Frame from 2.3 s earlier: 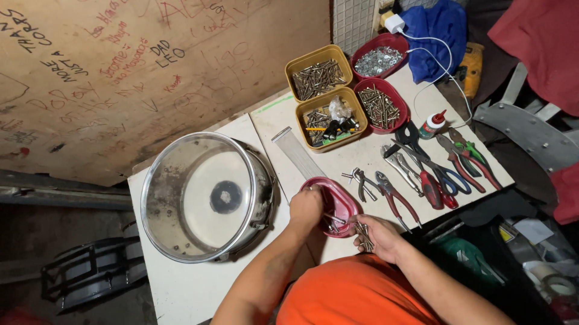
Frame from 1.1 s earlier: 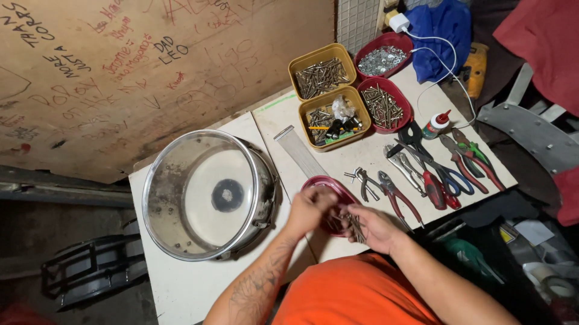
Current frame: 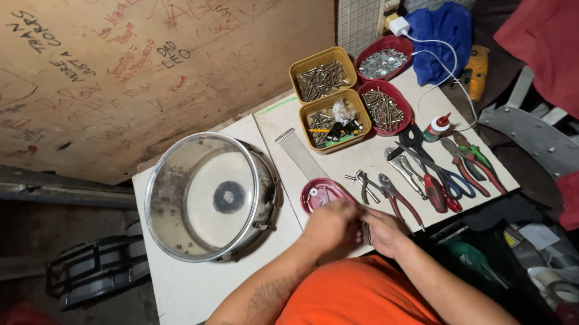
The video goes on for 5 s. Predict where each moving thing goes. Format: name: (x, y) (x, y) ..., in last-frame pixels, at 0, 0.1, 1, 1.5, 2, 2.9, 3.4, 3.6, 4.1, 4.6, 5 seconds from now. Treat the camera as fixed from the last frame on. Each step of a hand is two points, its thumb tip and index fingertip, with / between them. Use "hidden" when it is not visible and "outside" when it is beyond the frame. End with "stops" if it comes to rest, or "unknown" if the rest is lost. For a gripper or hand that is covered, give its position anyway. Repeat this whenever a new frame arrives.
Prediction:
red oval tray with a few metal parts: (329, 204) (329, 204) (329, 204) (329, 204) (329, 204) (317, 205) (321, 203) (316, 200) (317, 197) (334, 212) (337, 223)
bunch of metal tension rods: (365, 232) (367, 232) (374, 235) (372, 226) (349, 224) (347, 215) (382, 207) (385, 207) (383, 209) hidden hidden
left hand: (351, 219)/(352, 214) (365, 233)/(369, 229) (315, 193)/(312, 189) (316, 202)/(311, 189) (332, 213)/(343, 207) (321, 219)/(321, 230) (315, 222)/(314, 228) (309, 219)/(309, 224) (311, 218)/(310, 225) (319, 231)/(317, 234) (319, 237)/(317, 243)
right hand: (358, 211)/(352, 209) (357, 211)/(351, 214) (372, 210)/(367, 220) (373, 203)/(362, 208) (345, 194)/(335, 200) (353, 190)/(332, 193) (395, 186)/(375, 185) (398, 187)/(378, 186) (383, 187)/(373, 188) (334, 203)/(338, 204) (341, 210)/(342, 212)

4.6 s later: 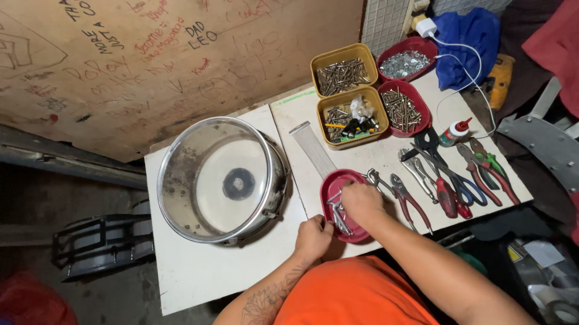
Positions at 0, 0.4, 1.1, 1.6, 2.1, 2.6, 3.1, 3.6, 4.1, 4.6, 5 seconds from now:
red oval tray with a few metal parts: (349, 206) (352, 216) (350, 204) (343, 185) (342, 204) (330, 181) (325, 174) (329, 174) (365, 167) (322, 192) (315, 198)
bunch of metal tension rods: hidden hidden hidden hidden (366, 180) (397, 208) (399, 207) (402, 215) (422, 227) hidden hidden
small white washer: hidden hidden (341, 190) (356, 187) (372, 184) (389, 181) (393, 177) (394, 188) hidden hidden hidden
small gray metal nippers: (376, 181) (376, 181) (376, 181) (376, 181) (376, 181) (376, 181) (376, 181) (376, 181) (377, 184) (377, 188) (370, 199)
left hand: (330, 224)/(327, 228) (329, 230)/(327, 236) (327, 220)/(324, 224) (323, 209)/(323, 213) (326, 219)/(322, 225) (331, 201)/(334, 207) (326, 193)/(329, 198) (330, 192)/(332, 198) (359, 186)/(360, 192) (317, 214)/(318, 221) (310, 222)/(311, 228)
right hand: (348, 198)/(351, 200) (354, 206)/(354, 208) (355, 197)/(356, 198) (346, 174)/(346, 177) (352, 184)/(354, 182) (385, 190)/(387, 190) (387, 188)/(390, 188) (390, 196)/(395, 196) (412, 207)/(417, 207) (370, 167)/(374, 167) (356, 176)/(357, 174)

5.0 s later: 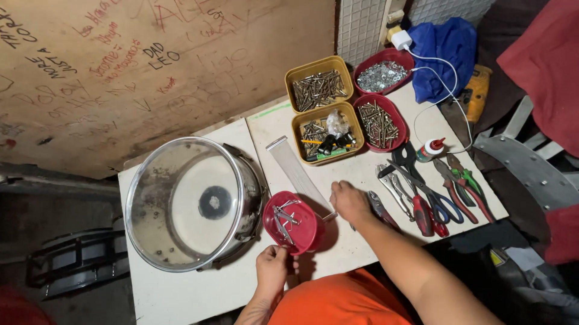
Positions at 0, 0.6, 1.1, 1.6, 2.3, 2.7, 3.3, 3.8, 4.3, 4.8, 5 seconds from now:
red oval tray with a few metal parts: (290, 222) (327, 189) (342, 179) stops
bunch of metal tension rods: hidden hidden (390, 224) (336, 219) (363, 180) stops
small white washer: hidden hidden hidden (337, 203) (403, 221) (369, 218) (300, 236) hidden hidden hidden hidden
small clear plastic bag of washers: (337, 124) (337, 124) (337, 124) (337, 124) (337, 124) (337, 124) (337, 124) (332, 123) (331, 132) (307, 256) (295, 266)
small gray metal nippers: (348, 219) (354, 234) stops
left hand: (284, 249)/(285, 257) (330, 207)/(332, 213) (349, 204)/(349, 208) (333, 194)/(340, 206) (348, 170)/(359, 164) (342, 205)/(348, 205) (297, 239)/(298, 234) (270, 265)/(261, 280) (292, 217)/(285, 231) (296, 258)/(294, 263) (291, 265)/(286, 270)
right hand: (335, 195)/(336, 192) (381, 187)/(379, 191) (385, 202)/(388, 205) (335, 204)/(339, 204) (402, 222)/(406, 224) (367, 218)/(370, 219) (343, 142)/(338, 134) (334, 134)/(339, 133) (339, 135)/(339, 120) (305, 251)/(307, 249) (300, 262)/(296, 264)

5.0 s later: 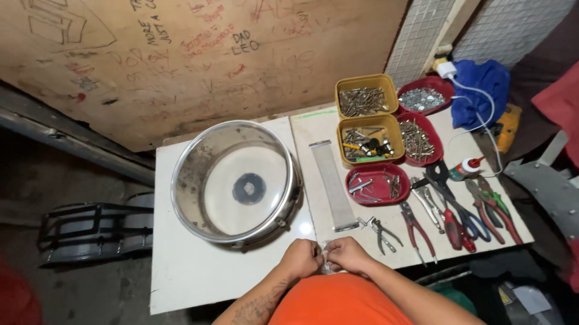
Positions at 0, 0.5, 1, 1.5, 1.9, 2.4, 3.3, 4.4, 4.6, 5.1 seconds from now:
small clear plastic bag of washers: (324, 258) (322, 252) (319, 259) (317, 254) (319, 256) (321, 262) (329, 251) (326, 250) (332, 251) (329, 242)
left hand: (322, 255)/(316, 259) (311, 264)/(308, 263) (315, 265)/(310, 260) (313, 260)/(318, 250) (317, 261)/(318, 250) (312, 272)/(314, 266) (315, 264)/(320, 254) (317, 254)/(316, 241) (327, 247)/(327, 241) (315, 237)/(316, 236)
right hand: (329, 256)/(325, 257) (320, 256)/(319, 256) (320, 261)/(318, 254) (324, 255)/(323, 250) (323, 256)/(321, 253) (323, 259)/(321, 262) (340, 251)/(337, 245) (336, 235)/(344, 236) (332, 233)/(342, 240) (339, 235)/(352, 241)

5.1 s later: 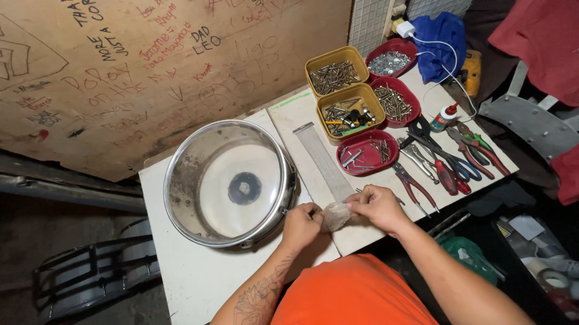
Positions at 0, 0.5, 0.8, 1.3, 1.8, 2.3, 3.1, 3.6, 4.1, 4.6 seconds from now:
small clear plastic bag of washers: (336, 216) (337, 217) (337, 216) (340, 214) (333, 221) (341, 228) (354, 233) (351, 213) (351, 213) (362, 229)
left hand: (321, 215)/(322, 214) (322, 216)/(319, 216) (322, 219)/(321, 215) (328, 228)/(333, 211) (329, 225)/(328, 224) (355, 218)/(361, 205) (352, 204)/(350, 206) (351, 210)/(345, 219) (348, 218)/(348, 215) (365, 233)/(368, 224)
right hand: (344, 206)/(357, 208) (357, 214)/(345, 211) (352, 223)/(335, 203) (351, 224)/(336, 199) (341, 221)/(333, 207) (342, 232)/(339, 210) (360, 229)/(351, 223) (353, 217)/(360, 218) (350, 216)/(352, 223) (361, 231)/(358, 233)

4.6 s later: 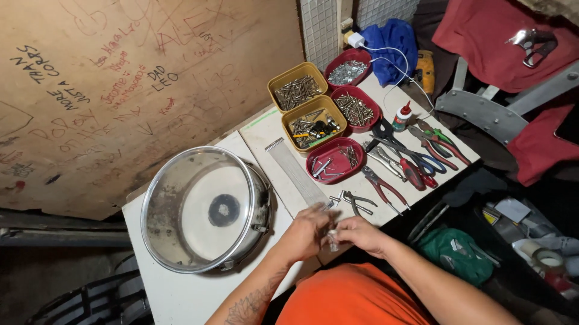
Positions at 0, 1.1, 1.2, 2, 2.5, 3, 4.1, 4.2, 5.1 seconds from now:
small clear plastic bag of washers: (331, 235) (339, 227) (339, 224) (339, 218) (334, 205) (333, 212) (330, 185) (327, 173) (323, 153)
left hand: (333, 239)/(334, 229) (332, 218)/(328, 224) (333, 214)/(332, 217) (335, 203)/(335, 204) (338, 195)/(338, 196) (332, 195)/(333, 196) (333, 184)/(330, 185) (329, 171)/(322, 177) (313, 154)/(308, 153)
right hand: (333, 237)/(330, 239) (340, 222)/(338, 210) (336, 216)/(340, 207) (342, 214)/(340, 209) (340, 209)/(334, 204) (335, 220)/(339, 224) (359, 190)/(357, 173) (363, 193)/(358, 180) (384, 200)/(376, 192)

